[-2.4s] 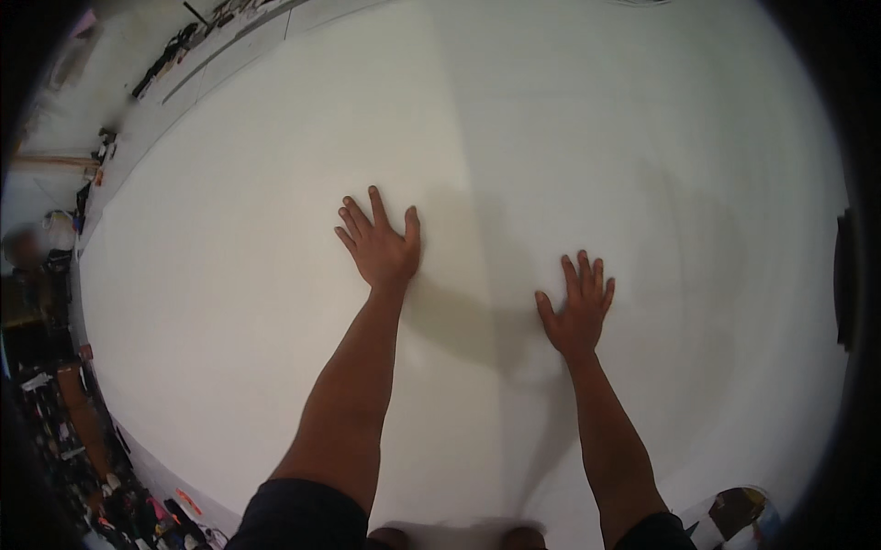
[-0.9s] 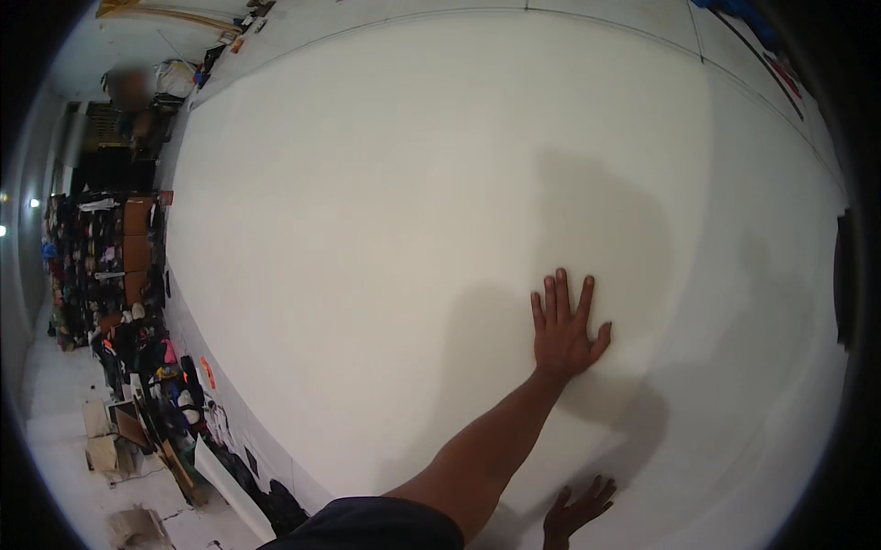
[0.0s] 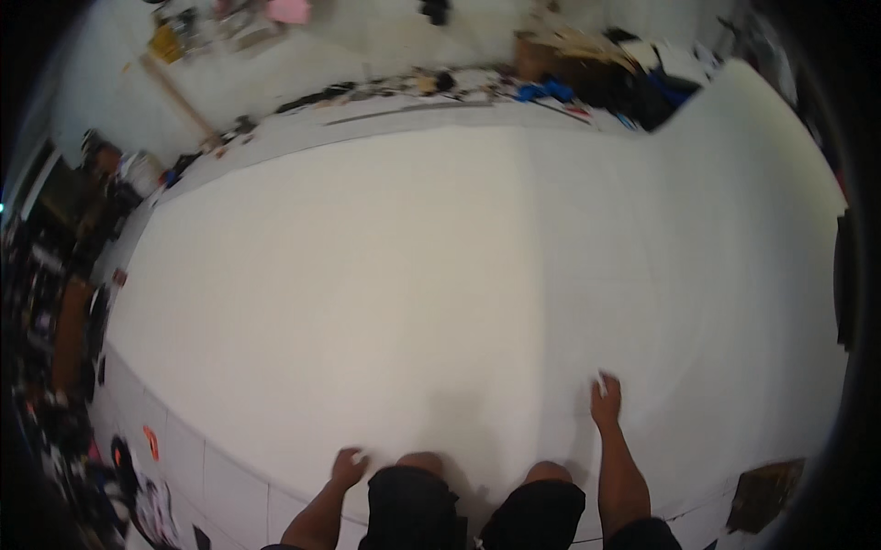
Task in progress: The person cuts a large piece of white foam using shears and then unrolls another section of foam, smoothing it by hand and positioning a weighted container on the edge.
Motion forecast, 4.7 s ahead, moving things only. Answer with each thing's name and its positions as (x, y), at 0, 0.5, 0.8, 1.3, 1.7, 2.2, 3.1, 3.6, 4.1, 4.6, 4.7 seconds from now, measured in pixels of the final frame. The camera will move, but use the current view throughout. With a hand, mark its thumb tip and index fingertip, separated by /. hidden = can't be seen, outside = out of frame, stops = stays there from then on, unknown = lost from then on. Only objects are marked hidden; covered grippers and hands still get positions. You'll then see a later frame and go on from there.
large black shears: hidden hidden hidden outside outside outside outside (521, 547) (524, 544) (527, 526) (532, 524)
left hand: (368, 463)/(360, 455) (337, 532)/(335, 529) (369, 440)/(364, 426) (511, 503)/(514, 487) (506, 531)/(518, 513) (509, 528)/(520, 509) (519, 530)/(524, 520) (518, 529)/(520, 525) (520, 529)/(520, 526) (513, 532)/(517, 525) (512, 535)/(520, 525)
right hand: (596, 388)/(602, 379) (588, 530)/(588, 528) outside/(578, 548) outside outside outside outside outside outside (515, 543)/outside (518, 540)/(520, 548)

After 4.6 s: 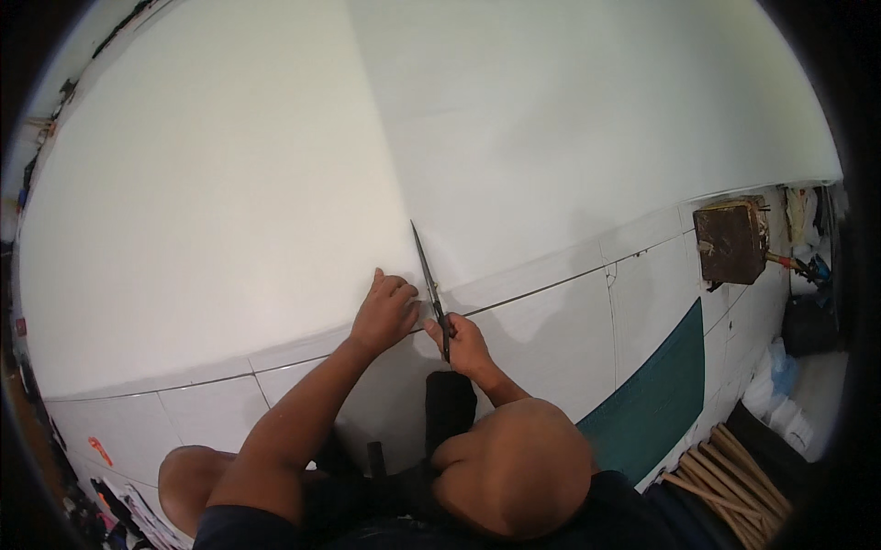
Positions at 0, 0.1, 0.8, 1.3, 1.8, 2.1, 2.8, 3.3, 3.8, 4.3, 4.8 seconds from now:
large black shears: (434, 294) (438, 288) (413, 213) (404, 175) (394, 140) (391, 141) (377, 76) (369, 57) (361, 60) (368, 67) (360, 47)
left hand: (416, 306)/(415, 293) (417, 312)/(419, 291) (413, 328)/(414, 294) (432, 326)/(430, 280) (437, 330)/(432, 284) (446, 323)/(442, 273) (437, 324)/(442, 280) (436, 323)/(440, 277) (347, 91)/(320, 74) (354, 108)/(329, 90) (356, 121)/(328, 107)
right hand: (427, 323)/(443, 338) (428, 314)/(442, 333) (402, 228)/(420, 257) (389, 186)/(407, 215) (379, 145)/(396, 179) (381, 144)/(397, 174) (362, 75)/(375, 107) (353, 54)/(366, 78) (351, 59)/(361, 82) (359, 74)/(373, 93) (350, 49)/(366, 71)

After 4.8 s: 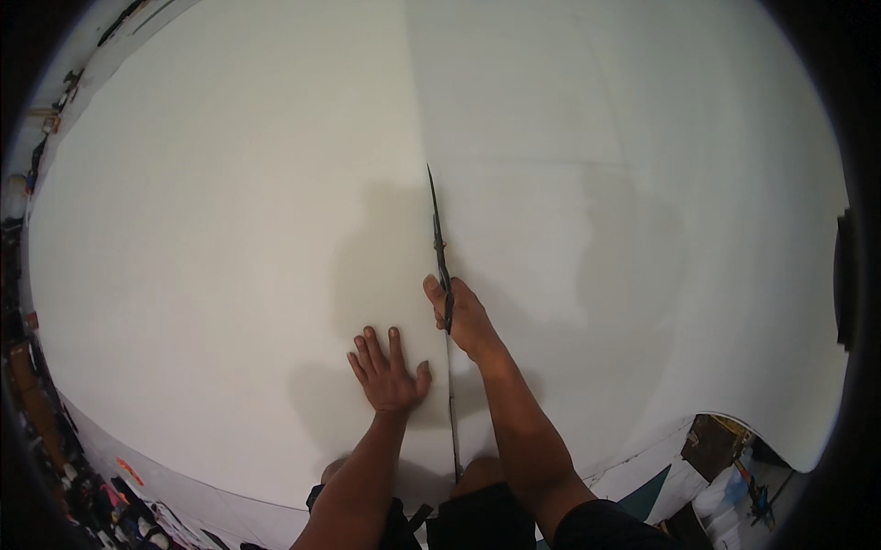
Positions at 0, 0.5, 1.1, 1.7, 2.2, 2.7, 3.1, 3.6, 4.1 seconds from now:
large black shears: (440, 253) (439, 202) (430, 137) (423, 102) (427, 97) (424, 52) (417, 14) outside outside
left hand: (422, 363)/(390, 331) (426, 366)/(394, 336) (426, 368)/(396, 339) (408, 340)/(379, 314) (390, 92)/(365, 71) unknown
right hand: (428, 282)/(443, 307) (427, 220)/(440, 253) (416, 145)/(431, 183) (411, 105)/(426, 140) (414, 110)/(427, 143) (409, 58)/(423, 96) (406, 16)/(415, 48) outside/(409, 20) outside

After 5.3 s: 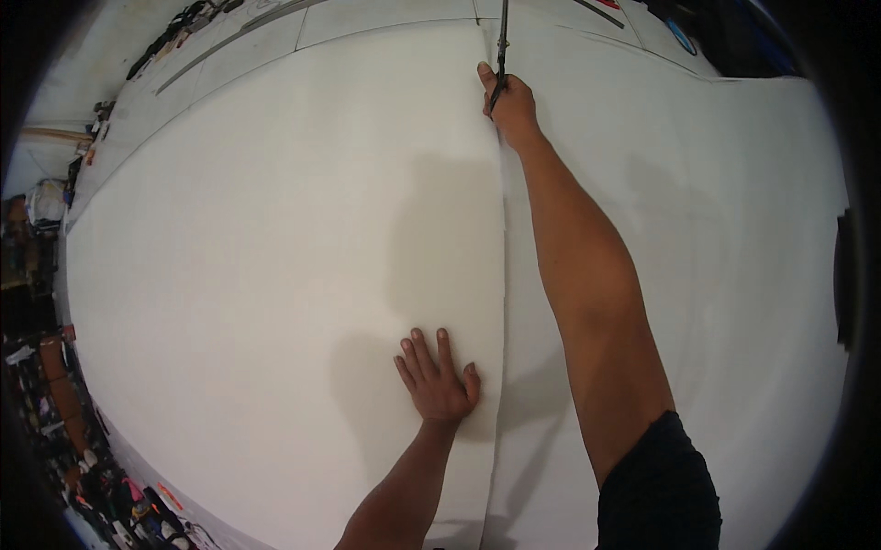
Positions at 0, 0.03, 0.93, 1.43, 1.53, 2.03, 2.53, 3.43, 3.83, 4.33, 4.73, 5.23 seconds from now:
large black shears: (502, 58) (516, 58) (582, 498) outside outside outside outside outside stops
left hand: (467, 364)/(439, 332) (468, 363)/(441, 330) (435, 331)/(406, 297) outside outside/(323, 540) outside outside outside outside outside outside outside
right hand: (480, 67)/(491, 98) (488, 69)/(497, 100) (556, 501)/(587, 500) (556, 548)/(572, 542) outside outside outside outside stops

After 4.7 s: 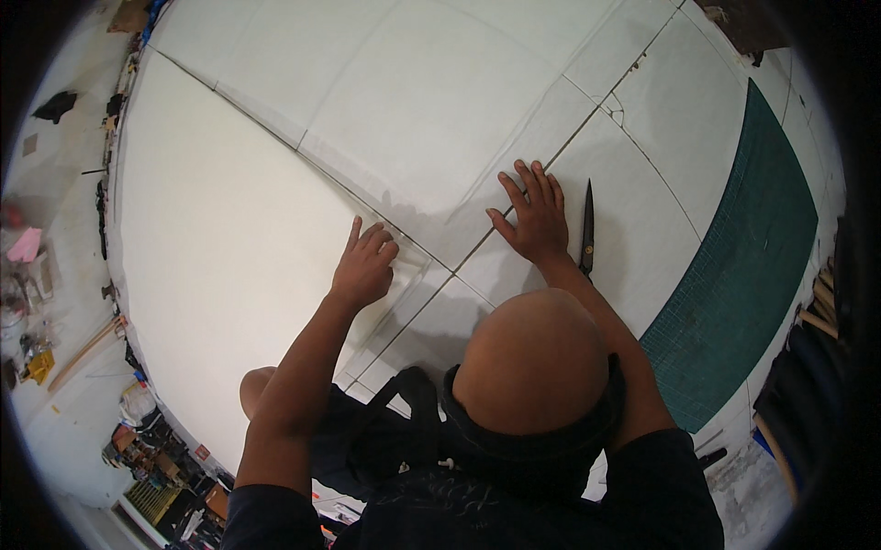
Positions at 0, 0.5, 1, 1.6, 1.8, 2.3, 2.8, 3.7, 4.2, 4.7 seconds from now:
white foam sheet on a roll: (420, 76) (420, 76) (420, 76) outside outside hidden hidden hidden hidden hidden
left hand: (381, 266)/(392, 252) (384, 267)/(407, 237) (387, 276)/(396, 248) (280, 390)/(255, 374) (293, 414)/(264, 395) (350, 541)/(339, 520) (90, 495)/(103, 468) outside outside outside
right hand: (496, 211)/(507, 176) (495, 211)/(505, 177) (491, 211)/(498, 175) (447, 177)/(445, 144) (488, 43)/(521, 49) unknown

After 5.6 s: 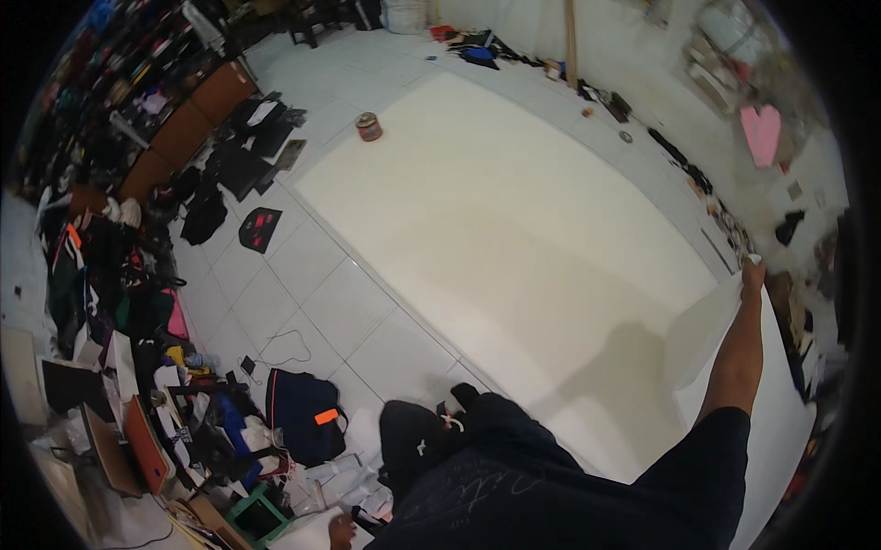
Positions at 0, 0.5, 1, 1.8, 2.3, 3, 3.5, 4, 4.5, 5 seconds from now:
white foam sheet on a roll: (750, 412) (700, 304) (605, 196) (426, 67) (426, 18) outside (413, 103) (412, 138) (409, 116) (401, 88)
left hand: (344, 508)/(349, 511) (223, 397)/(223, 401) (204, 262)/(206, 266) (283, 78)/(284, 80) (322, 49)/(324, 51) (339, 58)/(344, 65) (318, 50)/(317, 52) (413, 96)/(415, 108) (431, 75)/(438, 82) (427, 59)/(430, 57)
right hand: (746, 256)/(755, 256) (666, 153)/(685, 156) (560, 85)/(585, 86) (420, 61)/(433, 61) (425, 26)/(433, 26) (341, 32)/(345, 24) (328, 110)/(332, 111) (343, 158)/(344, 161) (337, 169)/(335, 171) (321, 159)/(320, 162)

